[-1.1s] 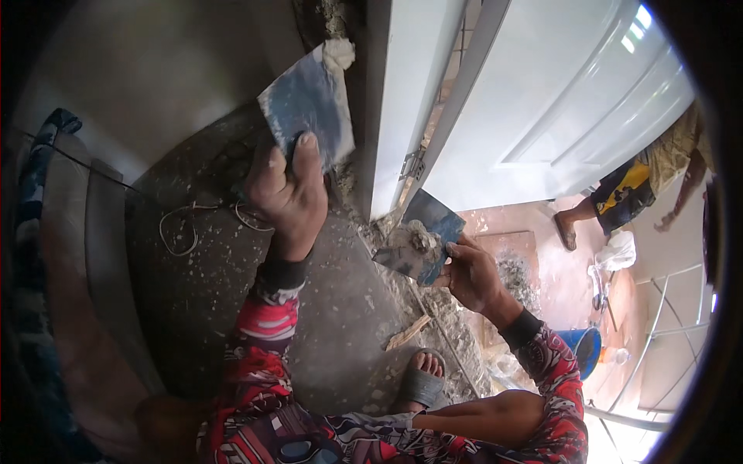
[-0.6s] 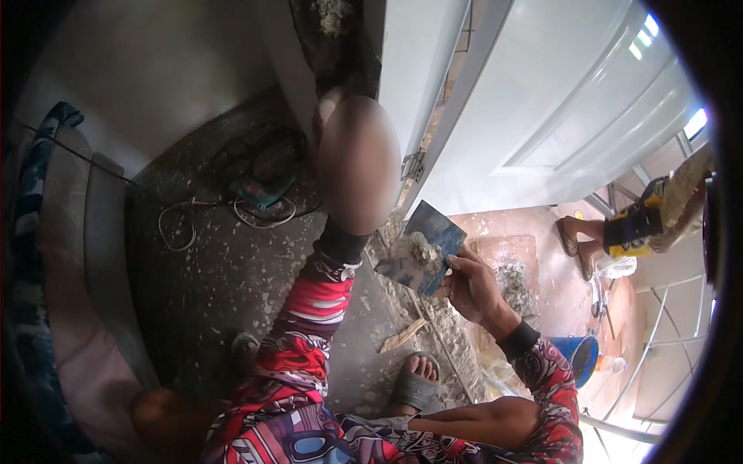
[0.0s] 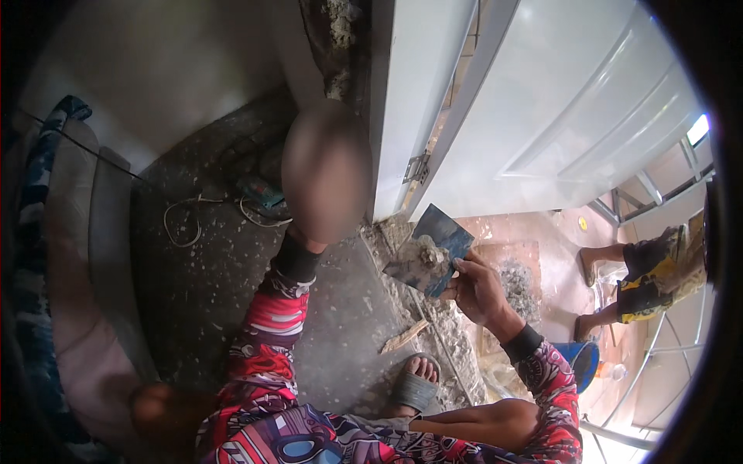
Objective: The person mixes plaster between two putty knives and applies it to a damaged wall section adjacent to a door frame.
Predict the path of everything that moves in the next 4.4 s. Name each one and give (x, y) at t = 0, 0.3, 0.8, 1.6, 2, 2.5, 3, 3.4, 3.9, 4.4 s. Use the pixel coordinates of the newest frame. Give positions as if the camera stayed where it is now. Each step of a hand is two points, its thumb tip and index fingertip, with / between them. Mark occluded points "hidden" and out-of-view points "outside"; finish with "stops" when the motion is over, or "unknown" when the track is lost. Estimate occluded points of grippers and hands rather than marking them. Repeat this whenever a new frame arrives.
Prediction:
blue steel putty knife blade: (357, 86) (372, 79) (372, 122) (356, 244) (380, 275) (405, 273) (324, 141) (326, 31) (366, 15) (388, 101)
dark plaster-smeared putty knife blade: (430, 251) (430, 252) (430, 253) (438, 241) (442, 245) (440, 257) (426, 266) (429, 267) stops
left hand: (340, 136)/(337, 125) (360, 119)/(358, 79) (367, 151)/(367, 116) (345, 252)/(348, 248) (371, 274)/(376, 280) (396, 268)/(406, 258) (316, 158)/(318, 155) (344, 71)/(336, 74) (381, 54)/(377, 41) (386, 148)/(391, 116)
right hand: (459, 260)/(445, 248) (460, 262)/(446, 250) (459, 262)/(445, 248) (462, 253)/(451, 241) (466, 254)/(452, 247) (452, 266)/(443, 263) (453, 266)/(441, 259) (456, 269)/(441, 260) (453, 273)/(440, 266) (458, 275)/(444, 266)

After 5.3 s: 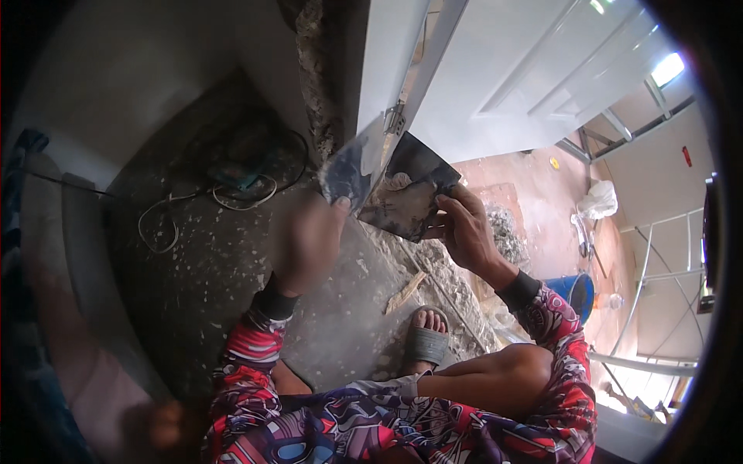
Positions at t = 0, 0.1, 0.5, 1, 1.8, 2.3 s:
blue steel putty knife blade: (358, 164) (369, 174) (340, 194) (376, 205) (361, 182) (453, 220)
dark plaster-smeared putty knife blade: (409, 189) (409, 188) (433, 197) (413, 211) (439, 202) (544, 278)
left hand: (343, 204)/(346, 196) (351, 219)/(353, 211) (319, 200)/(330, 191) (362, 198)/(379, 199) (348, 198)/(352, 197) (443, 225)/(450, 215)
right hand: (442, 197)/(428, 187) (441, 197)/(429, 187) (463, 201)/(454, 195) (437, 216)/(427, 206) (470, 205)/(459, 199) (554, 291)/(552, 285)

